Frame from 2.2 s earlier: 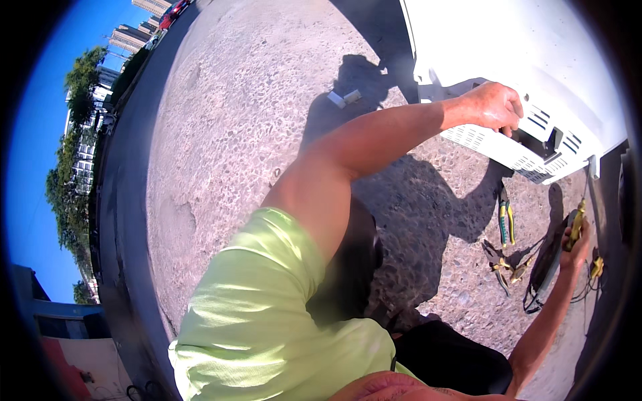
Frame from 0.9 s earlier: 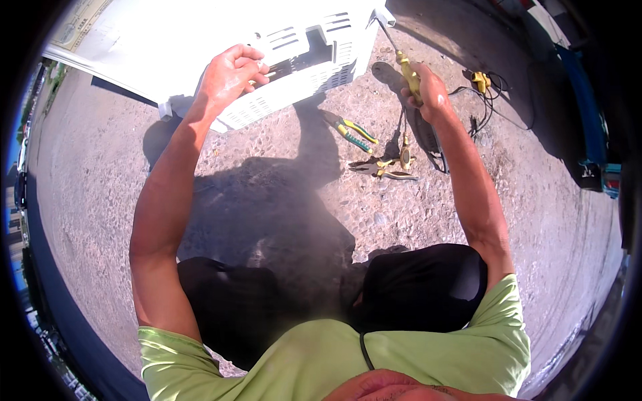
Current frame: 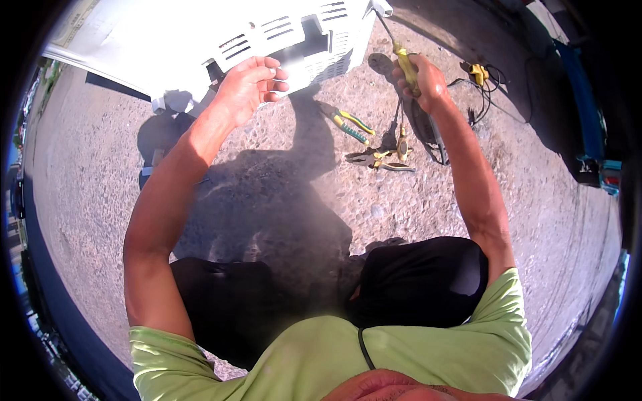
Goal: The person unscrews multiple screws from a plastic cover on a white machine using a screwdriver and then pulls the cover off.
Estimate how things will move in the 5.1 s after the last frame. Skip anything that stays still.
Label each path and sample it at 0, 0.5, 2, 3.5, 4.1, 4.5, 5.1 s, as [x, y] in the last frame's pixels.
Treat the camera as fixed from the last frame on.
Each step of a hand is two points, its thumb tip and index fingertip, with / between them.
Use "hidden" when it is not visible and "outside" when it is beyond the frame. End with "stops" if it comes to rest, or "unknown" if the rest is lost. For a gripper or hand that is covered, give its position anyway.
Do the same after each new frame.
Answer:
yellow-handled screwdriver: [403, 59] [401, 56] [403, 103] [401, 103] [395, 106] [394, 104] [403, 118]
white vented plastic cover: [281, 55] [279, 54] [302, 75] [281, 71] [285, 59] [289, 60] [235, 93]
left hand: [274, 67]/[278, 64] [270, 36]/[285, 41] [252, 58]/[284, 65] [272, 46]/[293, 57] [255, 38]/[286, 46] [249, 35]/[284, 43] [263, 56]/[290, 66]
right hand: [403, 58]/[402, 63] [402, 58]/[400, 63] [395, 111]/[394, 118] [393, 107]/[393, 115] [390, 113]/[388, 120] [388, 111]/[388, 117] [397, 124]/[396, 132]

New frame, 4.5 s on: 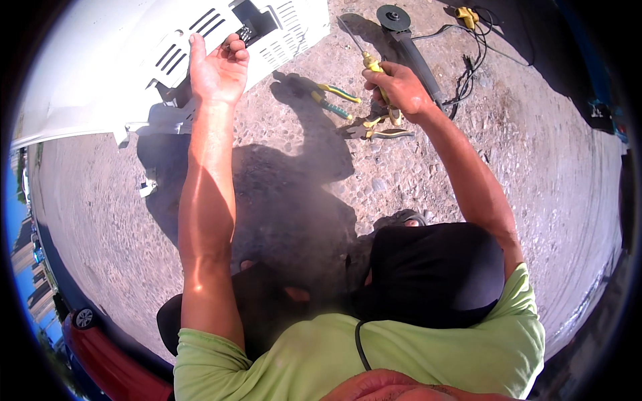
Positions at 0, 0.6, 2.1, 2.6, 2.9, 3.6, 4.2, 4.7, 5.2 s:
yellow-handled screwdriver: [372, 66] [387, 80] [176, 187] [169, 190] [166, 184] [173, 177] [181, 158] [183, 147] [187, 143]
white vented plastic cover: [231, 52] [208, 70] stops
left hand: [190, 39]/[229, 34] [211, 55]/[245, 55] [152, 152]/[168, 154] [140, 150]/[151, 154] [142, 152]/[153, 152] [156, 151]/[167, 149] [163, 137]/[173, 132] [170, 128]/[179, 129] [166, 121]/[178, 121]
right hand: [366, 75]/[369, 82] [382, 87]/[383, 96] [183, 199]/[186, 195] [184, 196]/[181, 206] [182, 193]/[179, 200] [184, 186]/[179, 195] [182, 168]/[183, 170] [187, 156]/[184, 162] [191, 153]/[189, 156]

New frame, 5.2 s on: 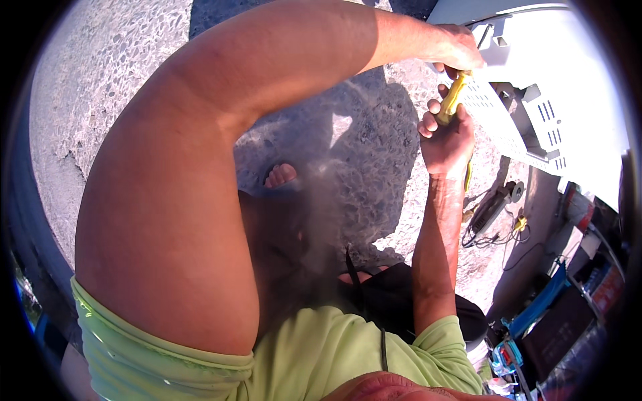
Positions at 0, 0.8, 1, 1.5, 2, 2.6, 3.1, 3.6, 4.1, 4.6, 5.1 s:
yellow-handled screwdriver: [458, 88] [464, 87] [459, 86] [464, 81] [463, 79] [464, 73] [464, 72] [453, 78] [457, 74] [451, 75] [443, 69]
left hand: [483, 67]/[469, 67] [488, 67]/[470, 68] [487, 60]/[472, 68] [490, 59]/[480, 74] [483, 54]/[474, 73] [483, 50]/[474, 70] [484, 46]/[476, 67] [483, 43]/[475, 64] [482, 44]/[475, 61] [481, 45]/[475, 61] [477, 37]/[474, 54]
right hand: [461, 106]/[442, 88] [466, 105]/[447, 87] [464, 102]/[444, 85] [479, 103]/[459, 79] [460, 86]/[446, 77] [461, 87]/[442, 79] [464, 82]/[441, 74] [459, 94]/[441, 79] [465, 90]/[450, 78] [458, 83]/[442, 71] [458, 80]/[436, 67]

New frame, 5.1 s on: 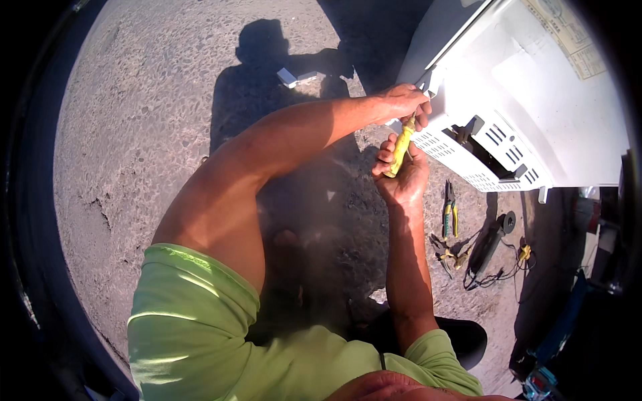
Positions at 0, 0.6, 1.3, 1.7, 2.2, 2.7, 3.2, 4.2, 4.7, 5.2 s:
yellow-handled screwdriver: [405, 136] [415, 150] [415, 138] [418, 138] [416, 139] [405, 161] [351, 221] [339, 206] stops
white vented plastic cover: [476, 148] [476, 148] [476, 148] [478, 150] [471, 151] [463, 148] [455, 185] [460, 191] [480, 164] [479, 149]
left hand: [430, 99]/[431, 115] [433, 134]/[420, 138] [410, 161]/[409, 152] [407, 147]/[414, 157] [401, 139]/[414, 160] [396, 170]/[397, 182] [354, 228]/[352, 227] [336, 207]/[335, 195] [335, 210]/[336, 201] [331, 210]/[330, 202]
right hand: [416, 142]/[397, 136] [424, 147]/[409, 139] [448, 142]/[443, 139] [467, 125]/[467, 124] [467, 125]/[460, 123] [464, 150]/[458, 141] [460, 197]/[462, 183] [454, 204]/[464, 188] [467, 164]/[478, 158] [460, 140]/[469, 141]

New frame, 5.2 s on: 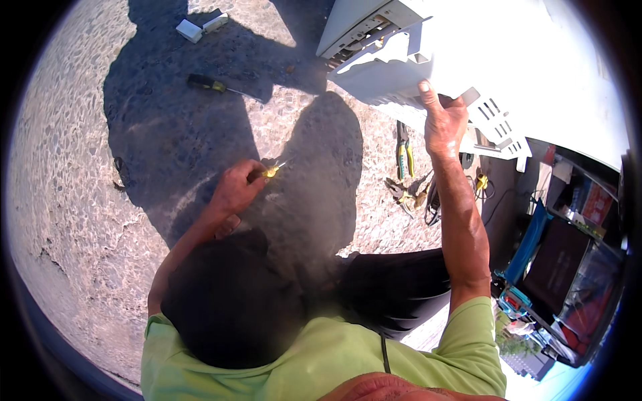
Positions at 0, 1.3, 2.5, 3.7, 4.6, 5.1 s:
yellow-handled screwdriver: [271, 171] [275, 172] [258, 174] stops
white vented plastic cover: [441, 90] [438, 72] [451, 99] [442, 89] [434, 86] [436, 86]
left hand: [264, 179]/[260, 169] [269, 170]/[266, 162] [368, 16]/outside [357, 11]/[327, 6] [362, 12]/outside [359, 13]/[323, 1]
right hand: [420, 82]/[427, 80] [403, 54]/[415, 56] [393, 66]/[402, 62] [502, 105]/[477, 91] [502, 106]/[478, 92] [504, 99]/[480, 85]

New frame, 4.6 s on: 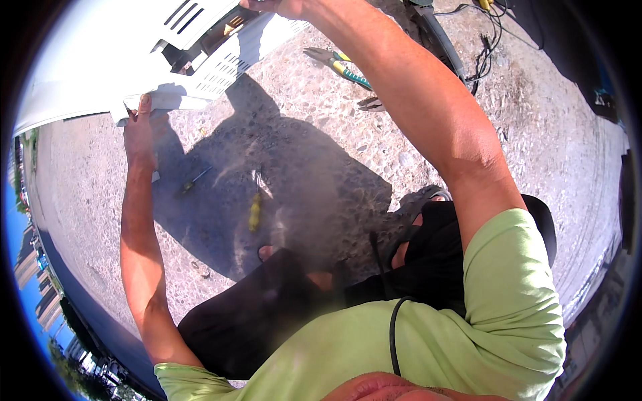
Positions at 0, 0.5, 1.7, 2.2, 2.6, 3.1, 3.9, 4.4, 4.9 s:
yellow-handled screwdriver: [256, 206] [256, 206] [256, 206] [256, 206] [256, 206] [256, 206] [259, 216] [274, 86] [274, 46]
white vented plastic cover: [206, 48] [207, 43] [223, 59] [218, 70] [209, 78] [257, 47] [239, 31] [240, 23] [234, 12]
left hand: [145, 96]/[146, 104] [144, 100]/[146, 107] [240, 25]/outside [230, 26]/[225, 3] [228, 30]/[224, 7] [234, 35]/[230, 12] [232, 31]/[231, 11] [227, 37]/[227, 20] [224, 45]/[228, 34]
right hand: outside outside outside [387, 121]/[384, 114] [387, 126]/[382, 124] [339, 147]/[333, 142] [263, 215]/[253, 211] [258, 93]/[259, 97] [249, 42]/[246, 41]

